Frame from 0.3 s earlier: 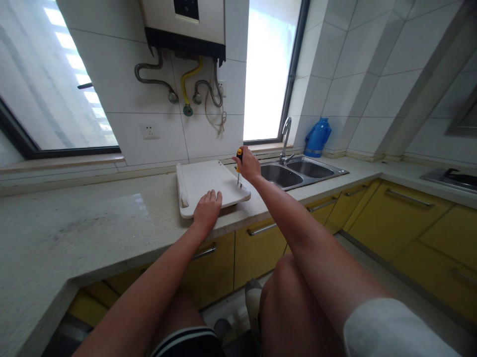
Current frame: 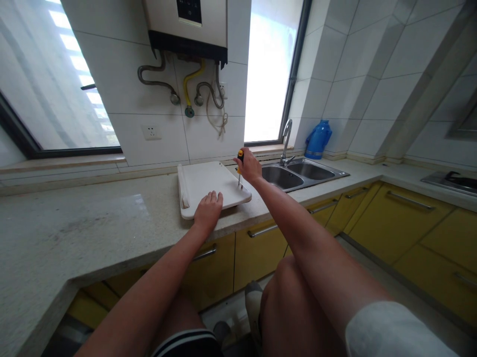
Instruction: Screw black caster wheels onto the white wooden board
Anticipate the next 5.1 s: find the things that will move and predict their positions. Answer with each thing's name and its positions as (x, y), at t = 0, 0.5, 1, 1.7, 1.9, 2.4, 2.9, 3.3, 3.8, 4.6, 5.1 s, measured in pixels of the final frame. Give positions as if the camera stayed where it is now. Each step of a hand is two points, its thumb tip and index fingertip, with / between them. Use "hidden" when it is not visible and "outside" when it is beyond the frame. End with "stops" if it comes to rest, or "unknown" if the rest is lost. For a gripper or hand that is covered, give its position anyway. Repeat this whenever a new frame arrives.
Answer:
yellow and black screwdriver: (240, 170) (240, 168) (237, 162) (230, 169) (229, 171) (229, 170) (228, 171) (227, 170) (223, 179) (213, 187) (212, 181)
right hand: (233, 159)/(239, 153) (233, 158)/(238, 152) (234, 153)/(240, 148) (228, 170)/(232, 164) (228, 169)/(232, 164) (228, 167)/(233, 162) (227, 166)/(232, 161) (226, 166)/(231, 161) (222, 180)/(225, 175) (217, 187)/(219, 182) (214, 181)/(216, 175)

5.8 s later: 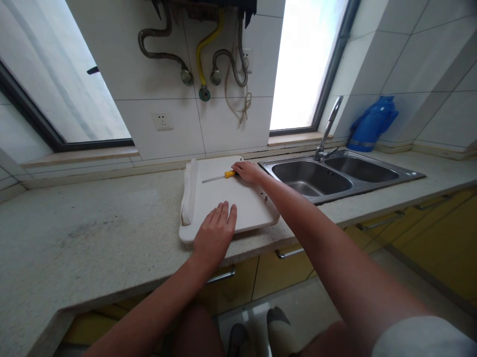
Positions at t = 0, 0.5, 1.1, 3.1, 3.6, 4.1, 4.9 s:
yellow and black screwdriver: (229, 175) (231, 184) (287, 174) (289, 194) (279, 198) stops
white wooden board with casters: (226, 192) (226, 192) (226, 192) (166, 201) (189, 194) (211, 192) (224, 191)
left hand: (225, 219)/(233, 206) (224, 219)/(233, 207) (227, 207)/(235, 196) (118, 232)/(133, 211) (155, 226)/(165, 204) (197, 214)/(199, 200) (214, 217)/(218, 202)
right hand: (230, 174)/(233, 168) (230, 184)/(232, 178) (282, 181)/(287, 175) (287, 205)/(289, 194) (279, 208)/(280, 196) stops

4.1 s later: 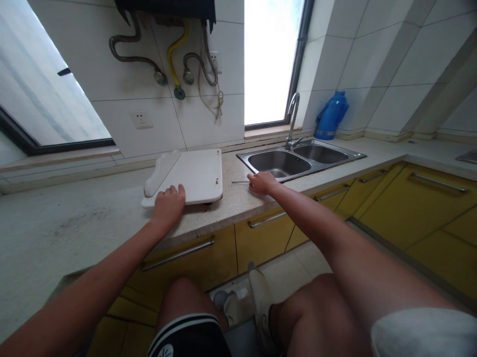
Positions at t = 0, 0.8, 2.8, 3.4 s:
yellow and black screwdriver: (250, 181) (251, 179) (220, 196) (252, 194)
white wooden board with casters: (187, 177) (198, 175) (196, 168) (202, 178)
left hand: (177, 196)/(179, 186) (192, 198)/(196, 187) (210, 194)/(202, 190) (157, 188)/(152, 175)
right hand: (249, 189)/(251, 181) (250, 188)/(253, 180) (223, 183)/(222, 181) (243, 182)/(236, 180)

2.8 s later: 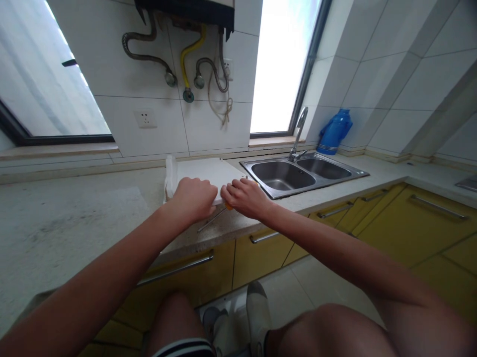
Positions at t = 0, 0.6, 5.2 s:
yellow and black screwdriver: (225, 208) (262, 210) (249, 183)
white wooden board with casters: (205, 178) (213, 194) (182, 201)
left hand: (214, 206)/(207, 201) (156, 193)/(151, 179) (122, 203)/(117, 195)
right hand: (229, 195)/(228, 193) (252, 197)/(245, 193) (238, 185)/(244, 192)

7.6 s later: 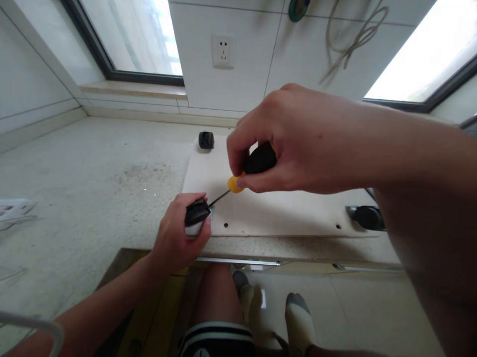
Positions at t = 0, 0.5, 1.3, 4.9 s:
right hand: (241, 178)/(246, 180) (227, 189)/(237, 182) (234, 181)/(230, 178) (84, 155)/(83, 125)

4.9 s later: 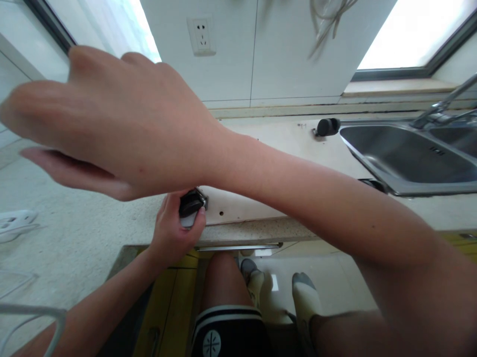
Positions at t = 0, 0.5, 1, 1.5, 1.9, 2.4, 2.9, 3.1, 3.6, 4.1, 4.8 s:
yellow and black screwdriver: hidden hidden (193, 177) (193, 179) (197, 174) (195, 178) (198, 174) (199, 176) (204, 179) (198, 178) (194, 178)

